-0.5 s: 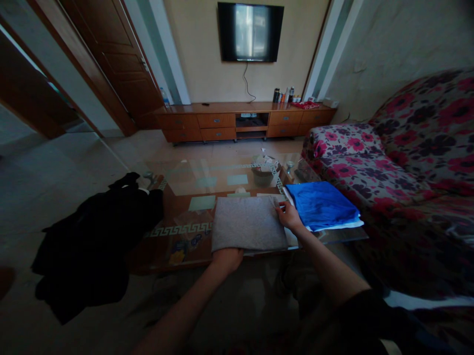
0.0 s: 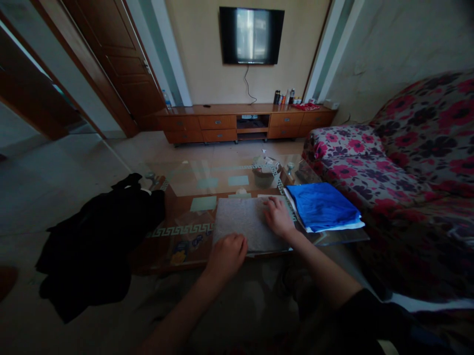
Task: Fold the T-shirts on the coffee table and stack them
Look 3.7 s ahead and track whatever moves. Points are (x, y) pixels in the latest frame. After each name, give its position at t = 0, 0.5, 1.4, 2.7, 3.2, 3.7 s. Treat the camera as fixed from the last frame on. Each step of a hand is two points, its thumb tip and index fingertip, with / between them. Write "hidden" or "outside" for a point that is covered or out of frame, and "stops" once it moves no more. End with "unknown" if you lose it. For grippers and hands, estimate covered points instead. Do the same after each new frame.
left hand: (247, 242)/(246, 248) (246, 239)/(243, 222) (239, 216)/(234, 202) (245, 248)/(244, 226) (239, 265)/(243, 236) (266, 307)/(266, 301)
right hand: (266, 212)/(264, 204) (256, 218)/(260, 204) (251, 208)/(258, 196) (260, 221)/(268, 208) unknown

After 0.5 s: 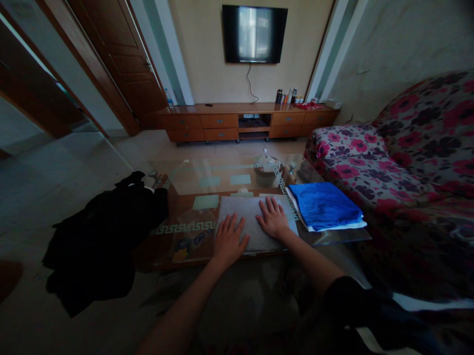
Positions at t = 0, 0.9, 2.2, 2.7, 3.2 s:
left hand: (248, 237)/(245, 220) (241, 215)/(236, 200) (247, 246)/(246, 224) (241, 262)/(245, 234) (268, 304)/(268, 298)
right hand: (258, 216)/(262, 202) (253, 207)/(259, 195) (262, 219)/(270, 206) unknown

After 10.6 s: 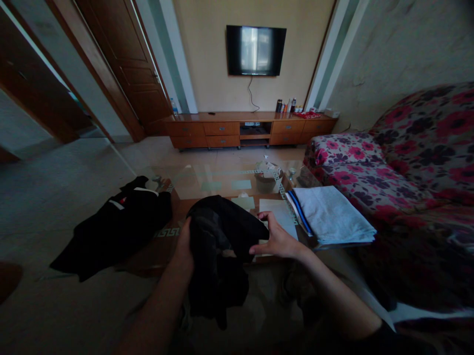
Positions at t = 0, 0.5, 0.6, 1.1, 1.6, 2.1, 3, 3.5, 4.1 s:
black T-shirt with grey print: (219, 251) (220, 249) (222, 249) (231, 241) (237, 240) (261, 243) (219, 268) (236, 241) (251, 252)
right hand: (253, 250)/(259, 220) (255, 274)/(254, 246) (251, 257)/(253, 232) (284, 200)/(280, 206) (304, 192)/(302, 197) (286, 201)/(279, 209) (257, 291)/(251, 277) (290, 208)/(289, 204) (288, 244)/(278, 243)

